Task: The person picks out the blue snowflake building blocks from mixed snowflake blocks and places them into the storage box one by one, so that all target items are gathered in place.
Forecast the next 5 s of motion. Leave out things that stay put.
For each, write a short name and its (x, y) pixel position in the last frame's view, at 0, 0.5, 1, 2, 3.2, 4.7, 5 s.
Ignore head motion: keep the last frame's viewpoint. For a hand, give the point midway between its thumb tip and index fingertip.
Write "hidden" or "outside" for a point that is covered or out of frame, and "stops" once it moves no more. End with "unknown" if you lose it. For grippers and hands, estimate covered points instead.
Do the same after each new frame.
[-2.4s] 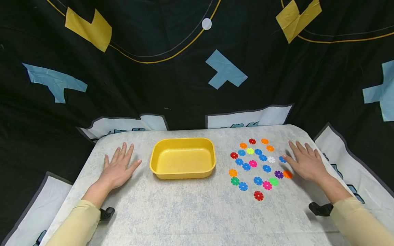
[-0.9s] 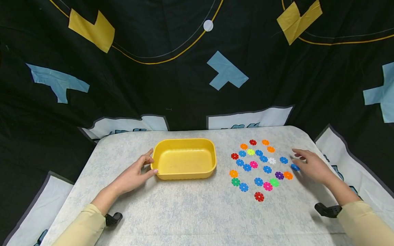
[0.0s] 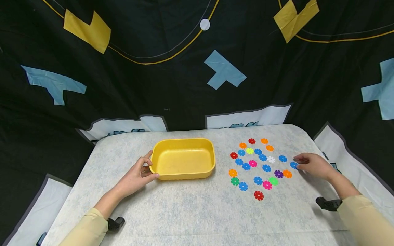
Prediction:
blue snowflake block: (294, 165) (294, 165) (294, 165) (294, 165) (294, 166) (261, 143) (240, 136)
right hand: (289, 163) (289, 164) (289, 164) (288, 164) (288, 165) (256, 142) (236, 135)

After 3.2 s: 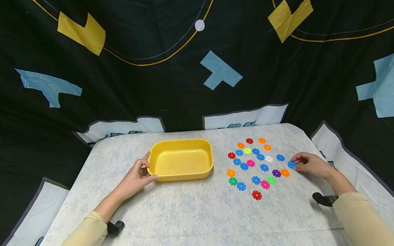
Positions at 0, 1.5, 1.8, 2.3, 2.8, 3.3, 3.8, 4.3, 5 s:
blue snowflake block: (292, 165) (258, 142) (237, 136) (205, 129) (183, 127) (164, 140) (165, 154) (166, 158) (166, 158)
right hand: (285, 164) (253, 141) (233, 135) (202, 128) (180, 126) (162, 138) (162, 152) (162, 155) (164, 155)

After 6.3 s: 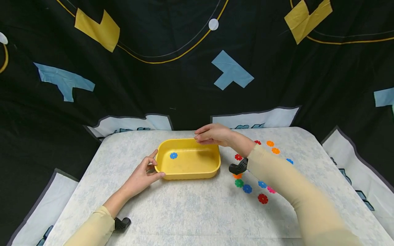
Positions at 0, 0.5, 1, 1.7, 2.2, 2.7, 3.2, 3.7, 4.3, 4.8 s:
right hand: (191, 135) (222, 133) (245, 132) (270, 145) (279, 153) (285, 156) (284, 160) stops

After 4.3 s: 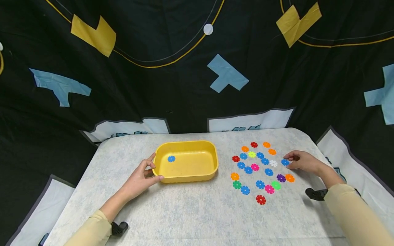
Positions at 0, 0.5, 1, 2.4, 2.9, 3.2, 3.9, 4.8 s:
blue snowflake block: (285, 162) (285, 162) (285, 161) (284, 161) (284, 162) (284, 162) (283, 160) (256, 149)
right hand: (279, 162) (279, 162) (279, 162) (275, 160) (276, 162) (276, 161) (275, 159) (251, 149)

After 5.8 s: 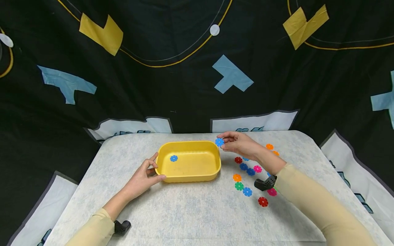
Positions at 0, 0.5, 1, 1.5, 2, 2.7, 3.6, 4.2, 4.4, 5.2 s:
blue snowflake block: (220, 142) (203, 141) (191, 141) (183, 142) (183, 154) (181, 158) stops
right hand: (215, 142) (198, 141) (187, 141) (179, 142) (178, 154) (177, 157) (180, 152) (181, 150) (182, 150) (204, 142)

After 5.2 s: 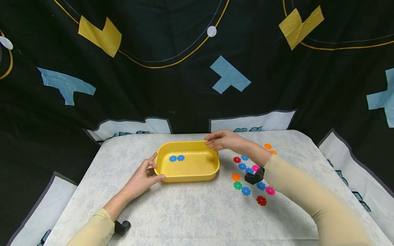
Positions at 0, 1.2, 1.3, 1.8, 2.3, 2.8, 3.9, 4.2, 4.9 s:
right hand: (203, 142) (254, 148) (255, 148) (259, 151) (259, 153) (258, 153) (255, 154) stops

